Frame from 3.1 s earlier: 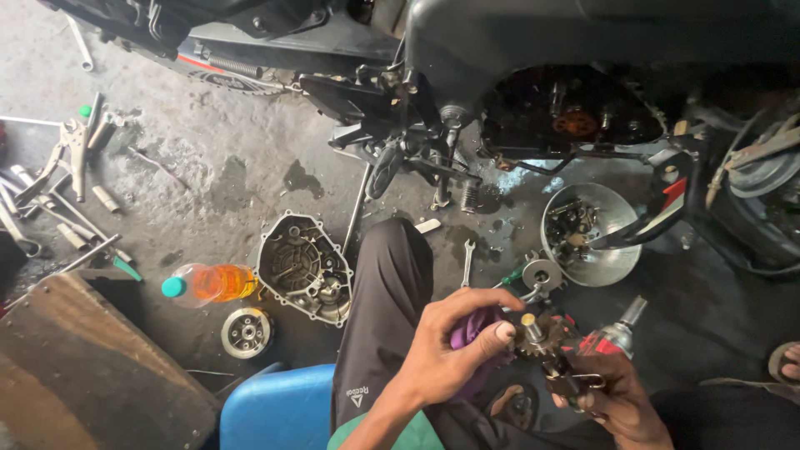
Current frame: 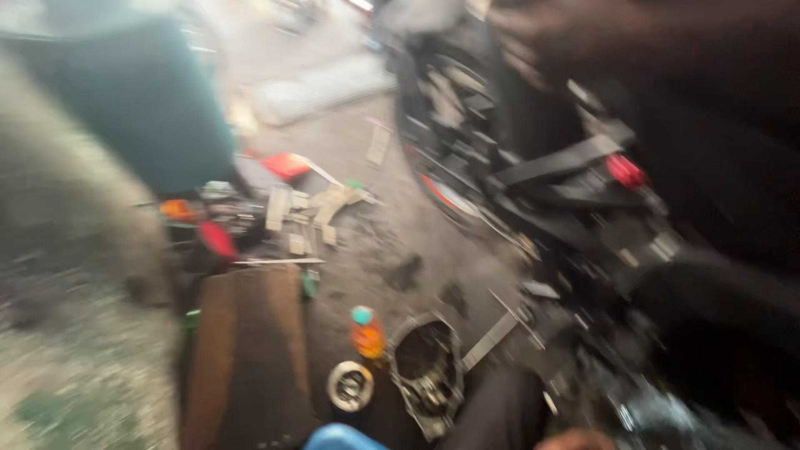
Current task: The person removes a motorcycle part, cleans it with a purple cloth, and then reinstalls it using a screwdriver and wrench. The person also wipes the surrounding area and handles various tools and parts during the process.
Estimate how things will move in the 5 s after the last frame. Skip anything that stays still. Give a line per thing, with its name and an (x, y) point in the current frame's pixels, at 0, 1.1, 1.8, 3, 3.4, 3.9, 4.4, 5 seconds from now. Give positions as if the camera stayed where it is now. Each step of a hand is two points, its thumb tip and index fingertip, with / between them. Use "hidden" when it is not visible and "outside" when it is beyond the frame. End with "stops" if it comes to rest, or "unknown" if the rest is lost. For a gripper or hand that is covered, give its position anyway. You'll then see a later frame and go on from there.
geared metal shaft with coil spring: hidden outside outside outside outside outside (670, 374) (660, 351)
purple cloth: hidden outside outside outside outside (584, 336) (573, 339) (573, 344)
right hand: (612, 123)/(564, 124) outside outside outside outside outside (661, 396)/(653, 389) (664, 360)/(664, 362)

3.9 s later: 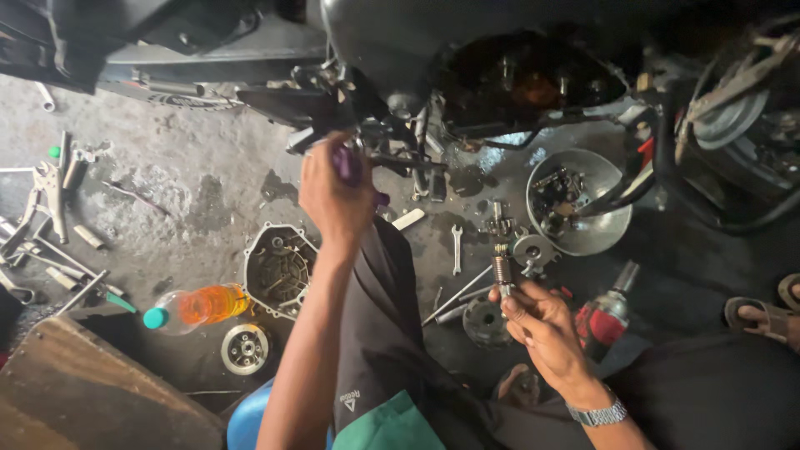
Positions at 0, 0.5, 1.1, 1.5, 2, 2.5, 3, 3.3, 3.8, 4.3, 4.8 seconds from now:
geared metal shaft with coil spring: (502, 260) (459, 134) (446, 112) (448, 115) (449, 110) (450, 104) (449, 106) (447, 108) (444, 107) stops
purple cloth: (351, 167) (351, 176) (356, 180) stops
left hand: (364, 150)/(344, 136) (357, 156)/(351, 152) (363, 163)/(355, 156) (364, 167)/(356, 156) (366, 169)/(358, 158) (365, 167)/(358, 159) (364, 167)/(358, 158) (365, 169)/(359, 159) (362, 168)/(358, 162) (356, 166)/(350, 167) (355, 167)/(350, 167)
right hand: (508, 301)/(498, 284) (461, 162)/(454, 159) (453, 118)/(454, 121) (459, 114)/(455, 116) (453, 124)/(448, 129) (452, 120)/(446, 127) (454, 120)/(449, 123) (455, 119)/(445, 121) (439, 124)/(433, 123) (446, 124)/(429, 127) (446, 119)/(423, 131)

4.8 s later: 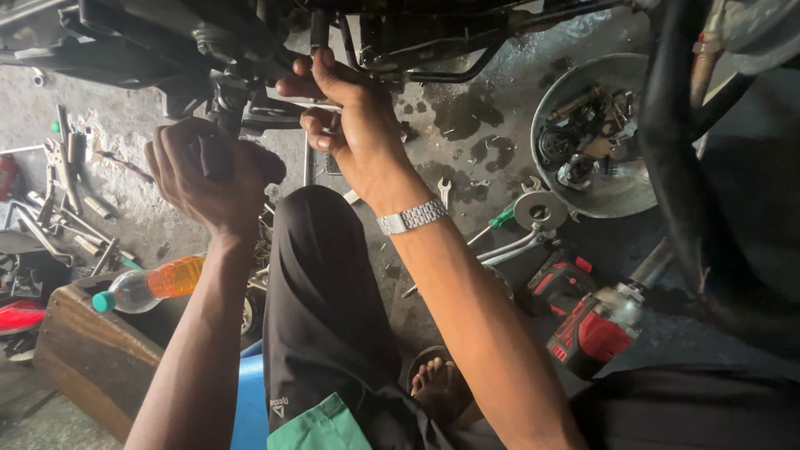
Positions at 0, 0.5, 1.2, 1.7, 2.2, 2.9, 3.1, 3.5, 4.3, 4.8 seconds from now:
geared metal shaft with coil spring: (320, 31) (323, 35) (333, 31) (370, 23) (353, 24) hidden hidden hidden hidden hidden
purple cloth: (231, 157) (229, 160) (217, 157) (211, 163) (217, 163) (296, 97) (334, 164) (370, 153) (359, 134) (372, 132)
left hand: (225, 137)/(211, 138) (226, 138)/(210, 133) (225, 139)/(199, 130) (217, 140)/(192, 134) (223, 143)/(190, 131) (309, 115)/(280, 81) (340, 94)/(323, 75) (355, 77)/(364, 75) (344, 79)/(351, 71) (339, 82)/(343, 70)
right hand: (321, 51)/(298, 73) (325, 48)/(321, 70) (364, 63)/(366, 55) (388, 42)/(384, 21) outside/(373, 31) (362, 1)/(372, 32) outside/(409, 37) outside outside outside

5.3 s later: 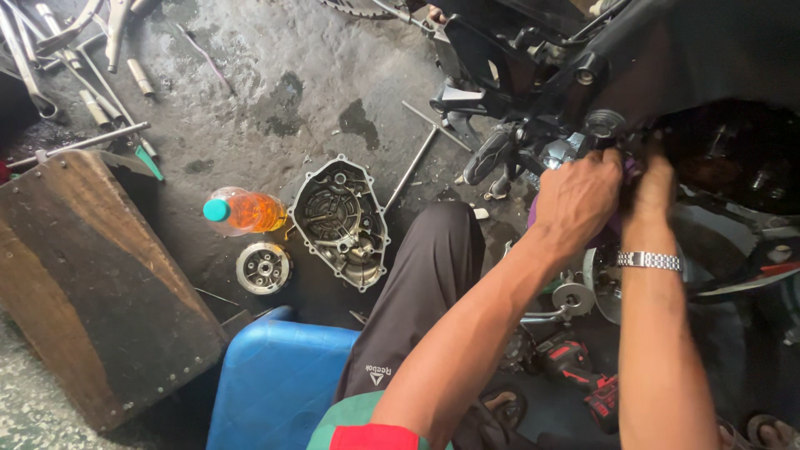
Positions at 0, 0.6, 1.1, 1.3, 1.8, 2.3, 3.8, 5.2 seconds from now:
purple cloth: (600, 206) (601, 212) (594, 226) (595, 226) (598, 215) (602, 210) (587, 232) (595, 210)
long green-handled screwdriver: (532, 298) (532, 298) (532, 298) (532, 298) (532, 298) (532, 298) (614, 264) (518, 283)
left hand: (605, 171)/(607, 163) (604, 174)/(607, 164) (603, 174)/(605, 159) (603, 171)/(603, 161) (602, 173)/(604, 161) (602, 172)/(605, 159) (597, 201)/(614, 180) (591, 212)/(604, 188)
right hand: (659, 131)/(629, 124) (665, 125)/(633, 120) (624, 138)/(624, 134) (620, 139)/(622, 136) (578, 258)/(582, 254) (525, 292)/(520, 286) (563, 288)/(572, 286) (536, 256)/(548, 247)

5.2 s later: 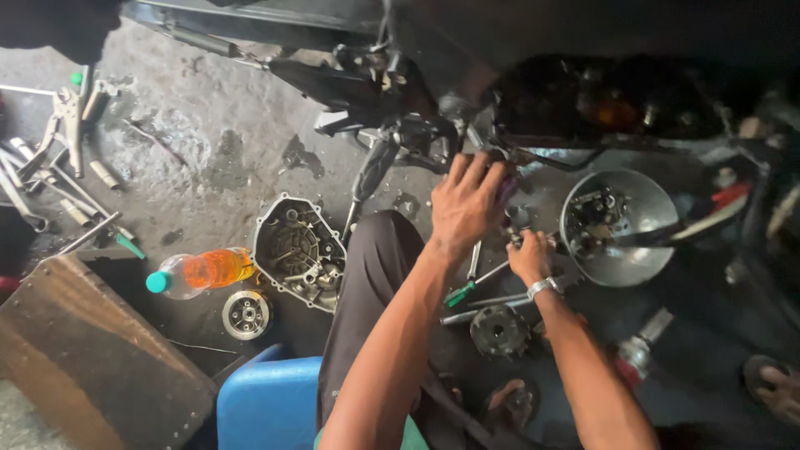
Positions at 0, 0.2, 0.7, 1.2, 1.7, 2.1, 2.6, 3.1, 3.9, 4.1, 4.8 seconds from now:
geared metal shaft with coil spring: (516, 233) (504, 252) (512, 291) (534, 311) (543, 403) (534, 426) (486, 404) (489, 404) (498, 398) (510, 360) (526, 157)
purple cloth: (505, 188) (503, 190) (504, 189) (504, 190) (501, 203) stops
left hand: (505, 190)/(504, 165) (501, 187)/(505, 168) (505, 191)/(504, 165) (505, 195)/(503, 167) (498, 181)/(510, 175) (494, 181)/(505, 177) (500, 185)/(512, 178) (503, 189)/(510, 177) (502, 192)/(510, 178) (496, 198)/(510, 180) (500, 193)/(497, 154)
right hand: (501, 239)/(513, 226) (494, 253)/(492, 236) (521, 270)/(505, 265) (534, 294)/(517, 295) (528, 407)/(528, 412) (514, 439)/(525, 429) (466, 401)/(464, 407) (468, 397)/(464, 397) (483, 380)/(485, 379) (499, 359)/(496, 347) (527, 166)/(520, 156)

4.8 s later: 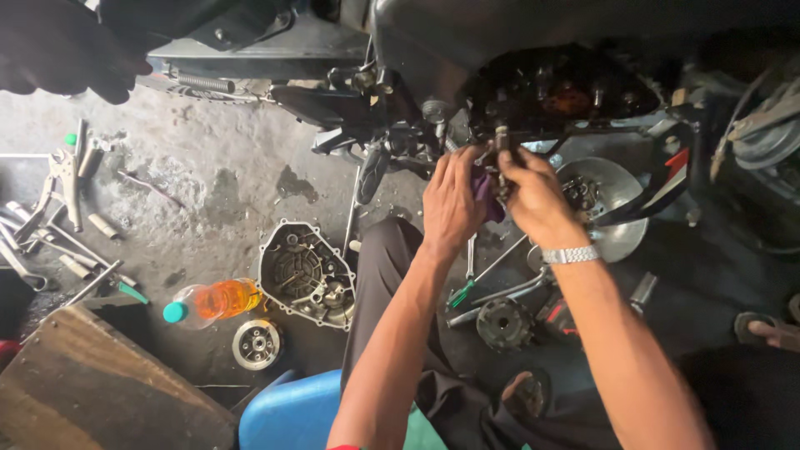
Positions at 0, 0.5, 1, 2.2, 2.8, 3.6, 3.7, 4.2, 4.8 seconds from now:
geared metal shaft with coil spring: (502, 150) (521, 118) (490, 131) (484, 118) (482, 118) (481, 115) (480, 115) (481, 109) (478, 121)
purple cloth: (485, 194) (484, 192) (484, 194) (484, 196) (481, 192) (482, 196) (482, 193) (487, 195) (472, 164)
left hand: (485, 182)/(477, 146) (480, 190)/(474, 155) (483, 186)/(477, 155) (487, 199)/(476, 151) (482, 185)/(468, 149) (484, 190)/(475, 150) (481, 190)/(473, 150) (479, 159)/(465, 130) (480, 152)/(464, 142)
right hand: (504, 157)/(497, 150) (499, 158)/(506, 131) (496, 137)/(491, 136) (493, 101)/(475, 104) (496, 113)/(478, 123) (491, 106)/(475, 117) (493, 104)/(475, 116) (484, 123)/(474, 129) (485, 124)/(466, 126)

